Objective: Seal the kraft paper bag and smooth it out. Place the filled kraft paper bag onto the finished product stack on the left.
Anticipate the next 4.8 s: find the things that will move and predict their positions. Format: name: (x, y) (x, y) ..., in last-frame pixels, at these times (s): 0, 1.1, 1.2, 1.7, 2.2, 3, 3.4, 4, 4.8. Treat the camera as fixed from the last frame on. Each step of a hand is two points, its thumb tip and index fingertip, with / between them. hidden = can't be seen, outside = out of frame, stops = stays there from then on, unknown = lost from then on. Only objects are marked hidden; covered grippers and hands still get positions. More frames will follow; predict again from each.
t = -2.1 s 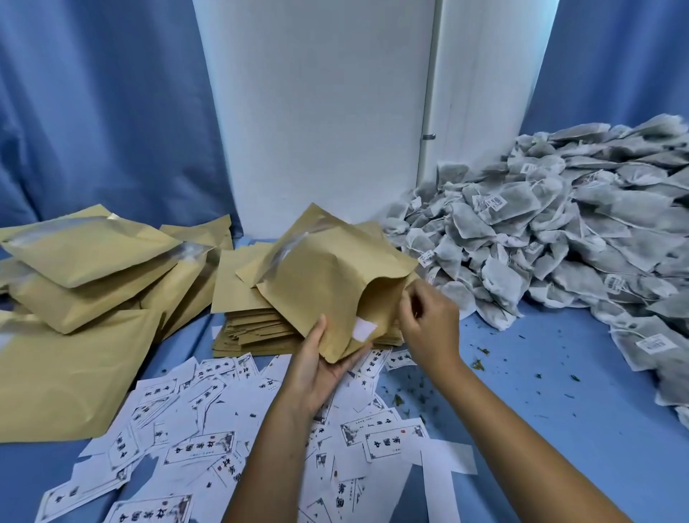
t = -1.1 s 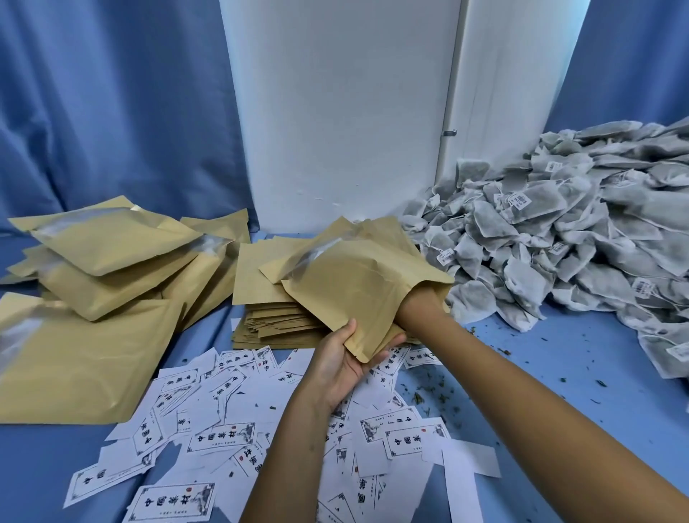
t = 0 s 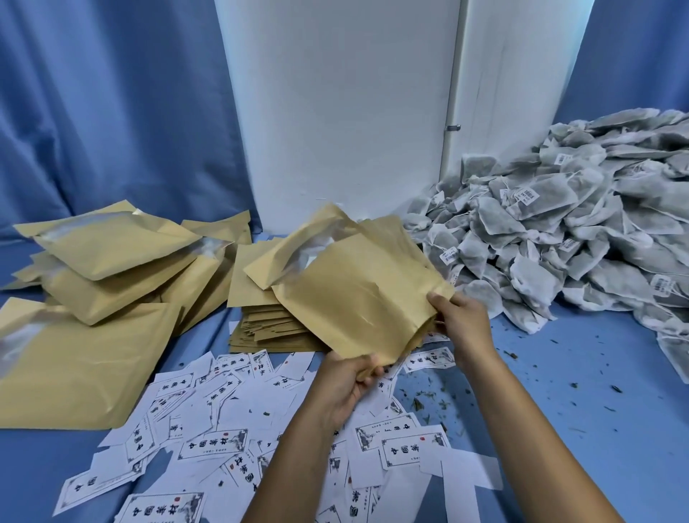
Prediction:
filled kraft paper bag with window: (350, 286) (353, 289) (352, 289) (352, 289) (357, 287) (353, 283) (358, 286) (363, 280) (358, 281)
left hand: (376, 360)/(366, 355) (368, 369)/(364, 357) (369, 369)/(367, 356) (373, 366)/(372, 356) (379, 362)/(376, 362) (371, 362)/(372, 372) (375, 363)/(376, 364) (354, 346)/(348, 340) (333, 349)/(336, 342)
right hand: (429, 293)/(428, 304) (410, 320)/(410, 328) (412, 318)/(410, 326) (395, 329)/(398, 338) (389, 335)/(398, 345) (379, 348)/(379, 349) (380, 343)/(380, 342) (397, 323)/(401, 325) (422, 318)/(425, 316)

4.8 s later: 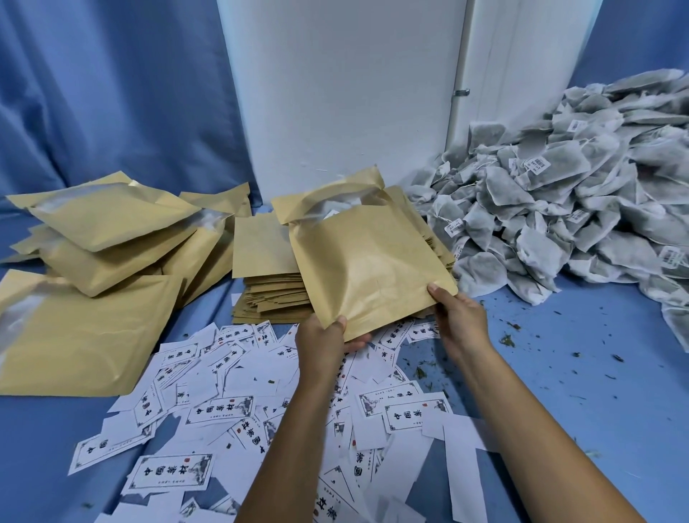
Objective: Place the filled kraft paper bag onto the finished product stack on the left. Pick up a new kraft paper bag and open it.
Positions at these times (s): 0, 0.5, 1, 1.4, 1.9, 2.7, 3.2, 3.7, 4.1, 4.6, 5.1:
filled kraft paper bag with window: (361, 253) (357, 236) (240, 234) (200, 183) stops
kraft paper bag with window: hidden hidden (340, 224) (340, 224) (340, 224) (340, 224) (340, 224) (340, 224) (340, 224) (340, 224) (326, 244)
large bunch of white sachets: hidden hidden hidden hidden hidden (642, 244) (600, 249) (631, 292) (599, 285) (574, 282) (574, 282)
left hand: (337, 319)/(340, 313) (301, 291)/(312, 279) (163, 295)/(172, 285) (161, 222)/(182, 242) (406, 222)/(411, 245) (605, 227)/(595, 201) (599, 270)/(592, 247) (613, 303)/(611, 296) (577, 256)/(581, 235) (376, 271)/(350, 240) (324, 283)/(338, 284)
right hand: (427, 288)/(430, 287) (419, 280)/(418, 275) (289, 267)/(283, 254) (237, 250)/(232, 251) (382, 244)/(375, 239) (675, 266)/outside (640, 272)/(642, 270) (637, 321)/(638, 313) (569, 301)/(569, 315) (500, 330)/(503, 353) (426, 280)/(415, 292)

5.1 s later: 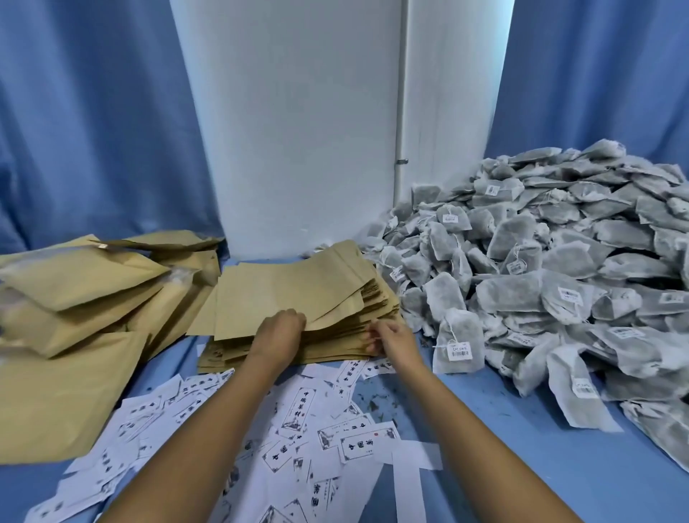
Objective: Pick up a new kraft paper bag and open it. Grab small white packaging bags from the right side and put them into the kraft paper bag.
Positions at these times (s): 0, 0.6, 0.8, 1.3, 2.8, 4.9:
kraft paper bag with window: (289, 293) (277, 302) (279, 307) (300, 418) (304, 439) (332, 381)
left hand: (285, 329)/(298, 329) (292, 323)/(298, 320) (274, 342)/(280, 344) (386, 382)/(366, 392) (396, 390)/(405, 387) (442, 307)/(412, 319)
right hand: (373, 321)/(364, 332) (366, 294)/(352, 300) (386, 278)/(366, 298) (371, 367)/(371, 371) (403, 386)/(410, 393) (436, 323)/(441, 320)

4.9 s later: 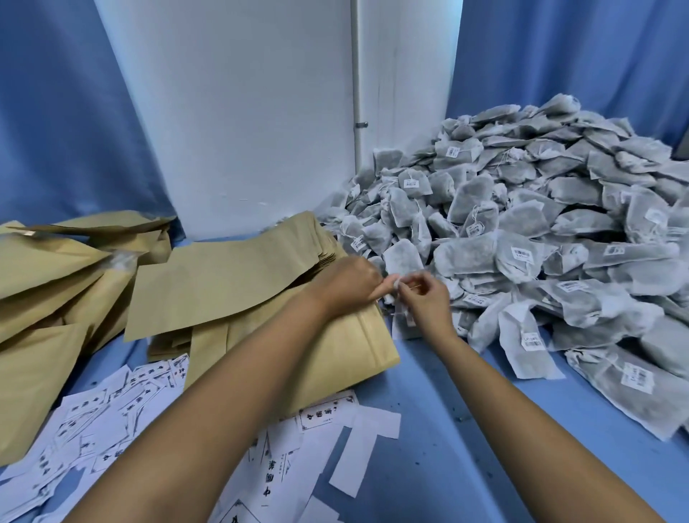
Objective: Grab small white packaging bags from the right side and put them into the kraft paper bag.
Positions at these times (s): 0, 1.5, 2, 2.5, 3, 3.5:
kraft paper bag with window: (296, 356) (304, 346) (310, 354) (314, 351) stops
handful of white sachets: (409, 311) (401, 293) hidden hidden hidden hidden
left hand: (395, 274)/(365, 288) (373, 246)/(359, 282) (385, 248)/(370, 279) (393, 248)/(368, 277) (388, 254)/(369, 282) (377, 239)/(365, 275)
right hand: (394, 290)/(399, 287) (388, 311)/(380, 304) (369, 295)/(367, 301) (409, 301)/(418, 299) (410, 283)/(413, 266) (377, 315)/(360, 307)

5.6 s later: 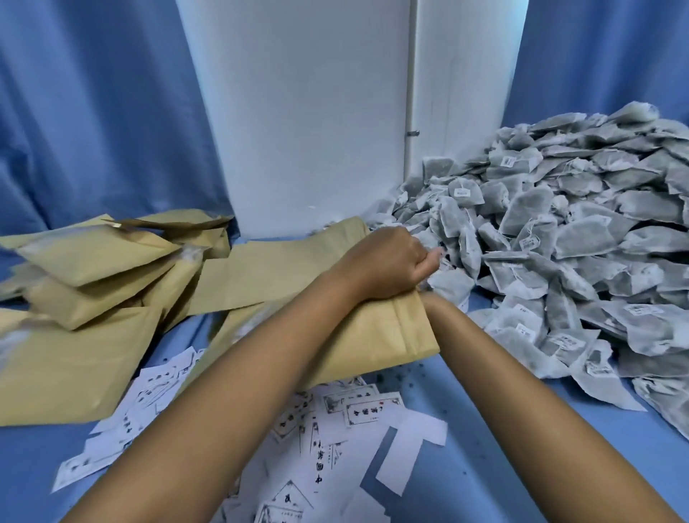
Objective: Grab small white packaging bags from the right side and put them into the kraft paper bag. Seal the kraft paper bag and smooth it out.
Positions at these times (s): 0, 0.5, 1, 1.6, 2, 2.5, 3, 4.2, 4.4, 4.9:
kraft paper bag with window: (318, 340) (231, 351) (233, 359) (229, 381) (219, 383) (204, 396) (200, 400) (234, 392) (233, 390) (227, 408)
handful of white sachets: hidden (345, 329) (323, 311) (329, 346) (316, 350) hidden hidden hidden hidden hidden
white paper label card: hidden hidden hidden hidden hidden (332, 368) (358, 334) hidden hidden hidden
left hand: (435, 246)/(400, 272) (349, 289)/(319, 306) (322, 280)/(303, 308) (328, 299)/(306, 326) (315, 293)/(298, 323) (301, 309)/(296, 341) (302, 313)/(296, 346) (319, 315)/(317, 350) (316, 317)/(315, 351) (346, 343)/(337, 367)

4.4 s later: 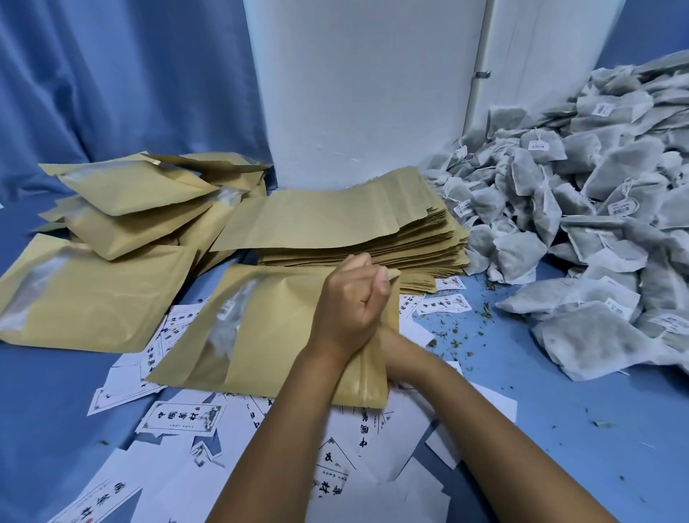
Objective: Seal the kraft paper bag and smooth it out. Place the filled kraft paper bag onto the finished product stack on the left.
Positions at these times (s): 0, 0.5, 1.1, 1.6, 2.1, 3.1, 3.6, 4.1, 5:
kraft paper bag with window: (278, 332) (268, 353) (447, 235) (379, 247) (379, 245) (382, 245) (385, 243) (388, 248) (397, 243)
left hand: (376, 259)/(373, 299) (408, 294)/(393, 321) (390, 269)/(399, 281) (366, 296)/(365, 290) (367, 300)/(365, 294) (369, 298)/(367, 292) (374, 298)/(372, 292) (377, 304)/(374, 313) (381, 307)/(370, 323)
right hand: (354, 332)/(352, 346) (383, 304)/(373, 308) (485, 244)/(463, 229) (461, 268)/(465, 274) (462, 272)/(465, 274) (418, 286)/(418, 287) (397, 299)/(399, 303) (381, 308)/(385, 309) (410, 283)/(420, 292)

